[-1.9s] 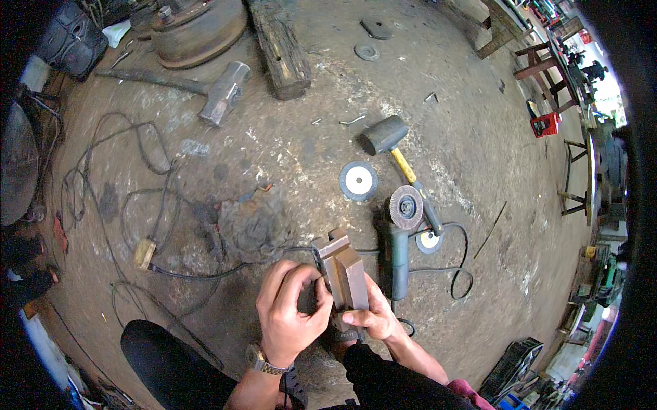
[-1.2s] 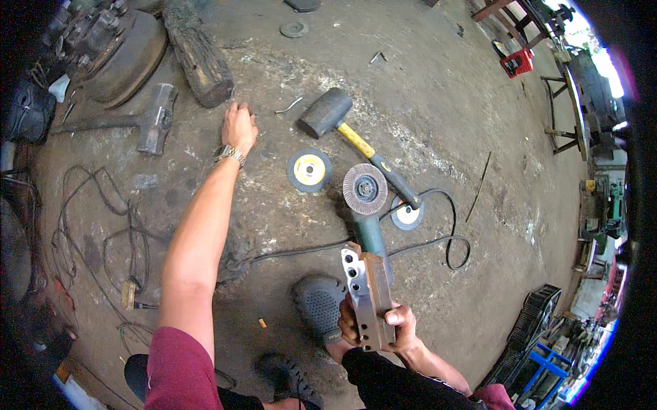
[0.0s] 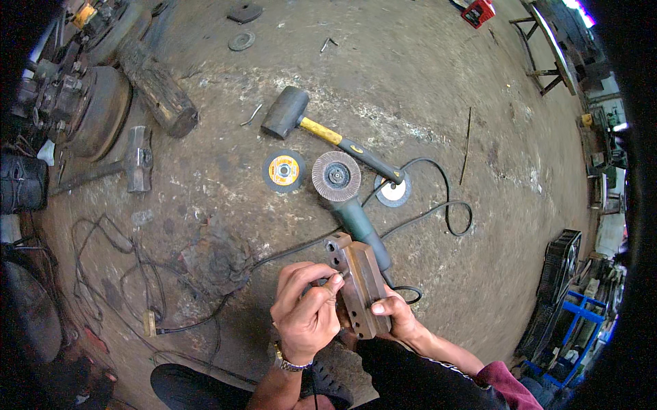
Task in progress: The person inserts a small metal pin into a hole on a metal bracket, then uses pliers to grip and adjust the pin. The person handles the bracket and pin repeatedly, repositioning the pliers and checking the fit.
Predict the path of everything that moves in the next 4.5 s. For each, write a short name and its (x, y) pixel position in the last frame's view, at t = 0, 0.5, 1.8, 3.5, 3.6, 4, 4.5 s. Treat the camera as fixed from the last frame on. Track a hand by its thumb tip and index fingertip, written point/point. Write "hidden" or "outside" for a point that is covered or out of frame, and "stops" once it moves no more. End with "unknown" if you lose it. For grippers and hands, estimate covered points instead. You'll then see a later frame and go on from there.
metal bracket with holes: (358, 285) (354, 289) (370, 286) (339, 301) (339, 301) (340, 296) (352, 291)
small metal pin: (343, 276) (316, 291) (271, 292) (268, 317) (269, 317) (278, 308) (244, 308)
left hand: (337, 279)/(337, 283) (313, 293)/(299, 289) (275, 296)/(259, 292) (309, 319)/(296, 314) (308, 319)/(296, 314) (313, 310)/(309, 305) (255, 311)/(238, 302)
right hand: (373, 308)/(346, 284) (374, 314)/(337, 291) (412, 287)/(370, 304) (362, 342)/(319, 301) (361, 342)/(320, 301) (358, 338)/(326, 300) (390, 311)/(342, 311)

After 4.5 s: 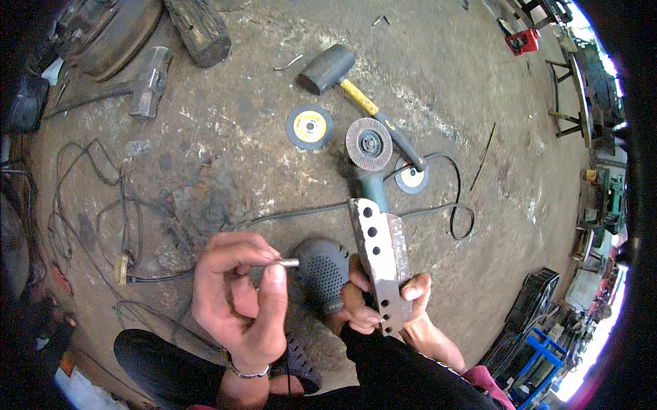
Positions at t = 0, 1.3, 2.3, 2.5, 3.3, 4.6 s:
metal bracket with holes: (381, 264) (352, 221) (341, 248) (322, 271) (309, 277) (315, 276)
small metal pin: (287, 262) (260, 235) (314, 267) (283, 263) (265, 264) (260, 273)
left hand: (278, 270)/(261, 256) (258, 242)/(244, 230) (303, 277)/(289, 269) (280, 276)/(263, 268) (255, 271)/(232, 262) (253, 281)/(227, 272)
right hand: (420, 293)/(364, 286) (391, 232)/(353, 245) (390, 248)/(355, 293) (370, 288)/(289, 290) (362, 294)/(292, 309) (362, 292)/(298, 311)

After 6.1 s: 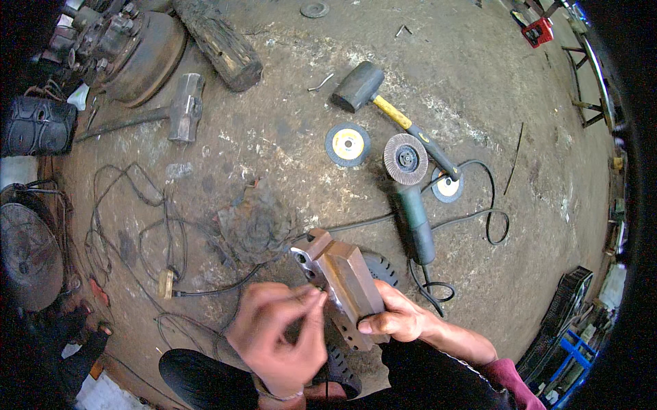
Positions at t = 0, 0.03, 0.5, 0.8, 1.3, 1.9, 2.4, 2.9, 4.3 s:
metal bracket with holes: (342, 286) (341, 286) (352, 281) (360, 280) (362, 274) (358, 275) (352, 247) (353, 266) (373, 279)
small metal pin: (322, 289) (318, 287) (330, 276) (343, 264) (351, 256) (337, 273) hidden hidden (330, 206)
left hand: (318, 293)/(308, 292) (315, 291)/(305, 290) (312, 277)/(306, 265) (329, 274)/(319, 261) (337, 274)/(328, 265) (332, 287)/(322, 271) (306, 255)/(321, 229) (331, 267)/(346, 239) (335, 265)/(330, 257)
right hand: (356, 330)/(328, 292) (357, 330)/(328, 291) (368, 316)/(332, 287) (392, 297)/(335, 295) (408, 278)/(360, 307) (377, 316)/(339, 284) (361, 298)/(380, 254) (360, 292)/(376, 262) (414, 299)/(358, 308)

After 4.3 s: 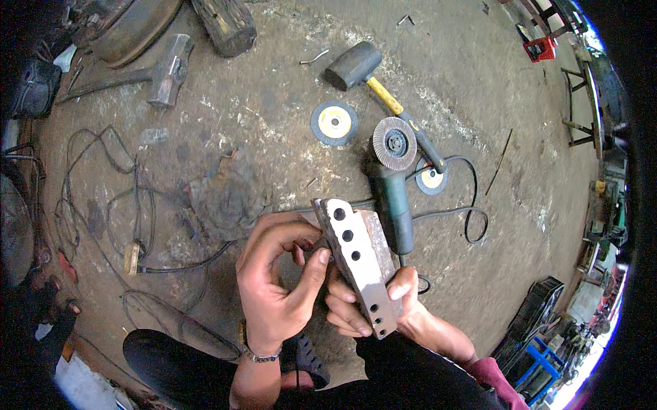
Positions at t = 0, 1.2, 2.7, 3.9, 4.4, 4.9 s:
metal bracket with holes: (358, 264) (367, 268) (372, 251) (341, 279) (335, 283) (346, 279)
left hand: (317, 246)/(312, 236) (303, 254)/(299, 248) (279, 228)/(267, 229) (342, 283)/(311, 215) (286, 243)/(268, 197) (302, 241)/(287, 196)
right hand: (403, 289)/(339, 296) (399, 308)/(330, 269) (416, 263)/(368, 286) (374, 307)/(314, 285) (361, 318)/(324, 275) (370, 311)/(331, 276)

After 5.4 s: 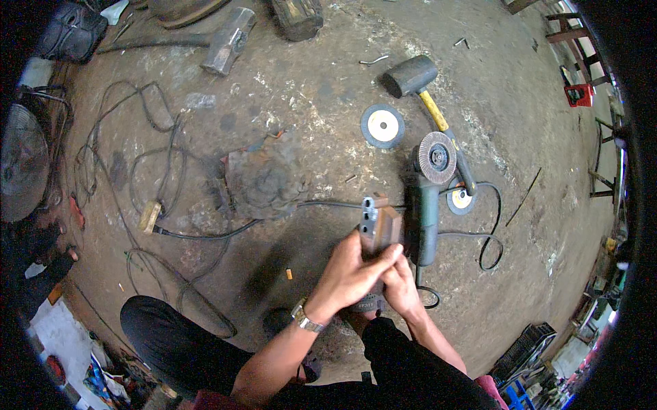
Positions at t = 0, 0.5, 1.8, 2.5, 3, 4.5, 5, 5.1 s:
metal bracket with holes: (379, 232) (333, 151) (334, 143) (323, 152) stops
small dark metal piece: hidden hidden hidden (452, 277) hidden (208, 351) hidden hidden
left hand: (398, 249)/(386, 242) (343, 170)/(319, 147) (326, 162)/(321, 139) (455, 293)/(446, 267) unknown
right hand: (376, 263)/(374, 257) (354, 263)/(367, 242) (348, 259)/(340, 243) (451, 286)/(452, 270) unknown

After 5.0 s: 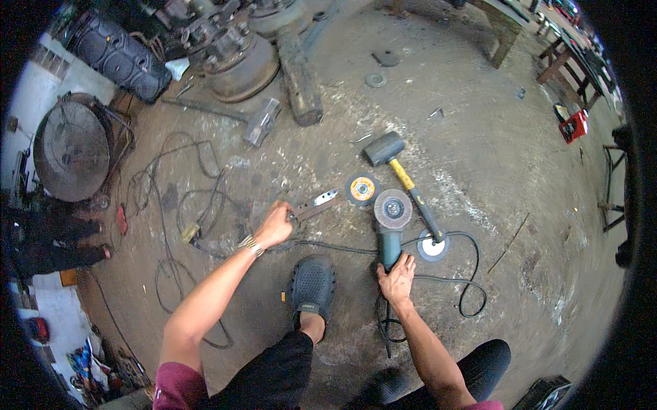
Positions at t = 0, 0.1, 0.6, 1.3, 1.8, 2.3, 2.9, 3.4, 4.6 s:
green angle grinder: (390, 238) (392, 239) (391, 239) (393, 238) (386, 250) (384, 239) (404, 250) (433, 269) (435, 272)
left hand: (292, 223)/(291, 208) (300, 223)/(294, 204) (318, 225)/(307, 219) (320, 228)/(311, 222) (337, 251)/(333, 245) (386, 318)/(385, 287) (385, 326)/(379, 293) (310, 223)/(307, 212) (312, 207)/(304, 197)
right hand: (380, 267)/(404, 255) (383, 267)/(406, 255) (385, 266)/(408, 253) (383, 258)/(411, 245) (382, 271)/(396, 261) (375, 280)/(393, 246) (397, 276)/(415, 246) (436, 279)/(448, 263) (429, 294)/(446, 268)

